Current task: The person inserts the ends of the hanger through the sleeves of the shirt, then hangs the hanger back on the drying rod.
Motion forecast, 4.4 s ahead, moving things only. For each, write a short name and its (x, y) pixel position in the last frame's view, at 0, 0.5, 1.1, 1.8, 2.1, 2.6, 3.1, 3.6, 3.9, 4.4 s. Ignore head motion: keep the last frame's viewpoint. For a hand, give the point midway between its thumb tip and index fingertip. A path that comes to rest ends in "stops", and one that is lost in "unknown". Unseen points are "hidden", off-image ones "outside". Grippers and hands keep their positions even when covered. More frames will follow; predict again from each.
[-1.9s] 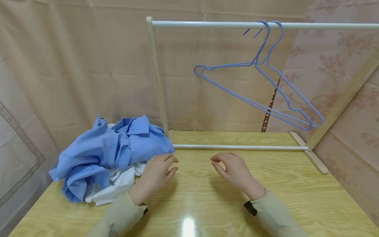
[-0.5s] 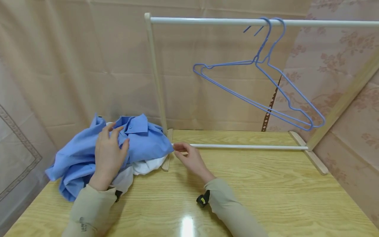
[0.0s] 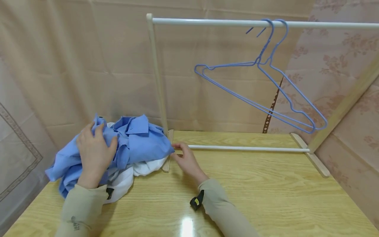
blue collared shirt: (117, 147) (117, 149) (119, 148) (118, 148) (117, 146) (118, 145) (119, 149) (122, 153) (124, 154) (129, 158)
left hand: (109, 131) (100, 135) (103, 147) (97, 142) (95, 135) (91, 130) (85, 130) (98, 133) (105, 137) (117, 143)
right hand: (172, 149) (171, 150) (172, 151) (173, 149) (173, 150) (170, 154) (172, 155) (162, 156) (158, 158) (154, 164)

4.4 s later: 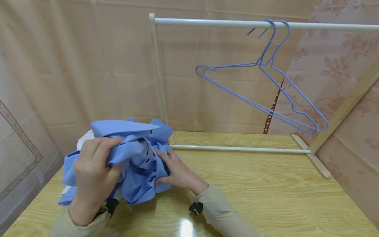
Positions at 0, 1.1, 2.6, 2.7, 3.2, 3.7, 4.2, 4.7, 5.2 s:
blue collared shirt: (131, 158) (139, 161) (178, 165) (178, 165) (177, 171) (177, 177) (179, 182) (177, 187) (178, 187)
left hand: (119, 144) (121, 147) (144, 145) (145, 147) (147, 154) (149, 154) (157, 154) (156, 161) (158, 167)
right hand: (155, 164) (172, 161) (221, 143) (221, 144) (216, 153) (212, 167) (211, 181) (208, 188) (208, 188)

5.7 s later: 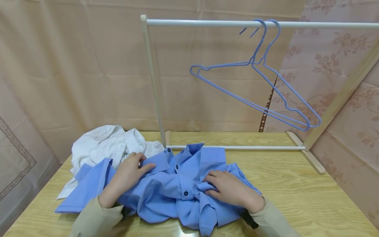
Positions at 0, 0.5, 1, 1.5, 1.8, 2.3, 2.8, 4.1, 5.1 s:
blue collared shirt: (174, 187) (173, 186) (173, 187) (175, 188) (174, 189) (176, 189) (176, 189) (179, 185) (181, 183)
left hand: (151, 164) (154, 159) (155, 162) (157, 165) (158, 168) (165, 175) (162, 173) (156, 161) (162, 145)
right hand: (205, 188) (204, 187) (201, 168) (199, 149) (190, 145) (178, 142) (184, 138) (212, 125) (227, 134)

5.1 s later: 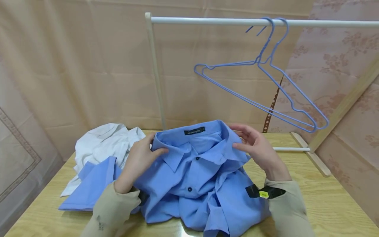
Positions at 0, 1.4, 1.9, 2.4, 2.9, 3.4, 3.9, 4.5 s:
blue collared shirt: (184, 183) (187, 175) stops
left hand: (165, 145) (178, 127) (181, 136) (180, 140) (181, 132) (179, 132) (180, 132) (181, 133)
right hand: (231, 135) (230, 132) (230, 135) (228, 131) (229, 130) (233, 127) (261, 95) (269, 66)

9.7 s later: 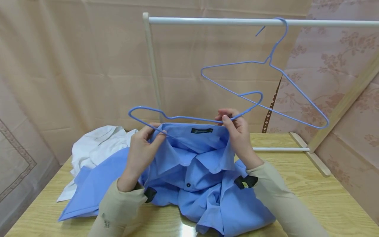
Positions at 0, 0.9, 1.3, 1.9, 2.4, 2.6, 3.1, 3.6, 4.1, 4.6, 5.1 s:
blue collared shirt: (187, 182) (197, 172) (200, 173) (199, 174) (199, 173) (199, 171) (200, 174) (201, 176) stops
blue wire hanger: (197, 133) (197, 123) (204, 127) (220, 134) (222, 137) (221, 137) (222, 140) (214, 142) (205, 142) (198, 144) (201, 144)
left hand: (167, 130) (168, 129) (169, 132) (166, 131) (159, 128) (155, 125) (167, 129) (174, 131) (180, 134) (187, 138) (184, 139)
right hand: (223, 114) (223, 95) (229, 99) (246, 113) (249, 119) (249, 120) (249, 124) (235, 123) (213, 124) (201, 132) (211, 130)

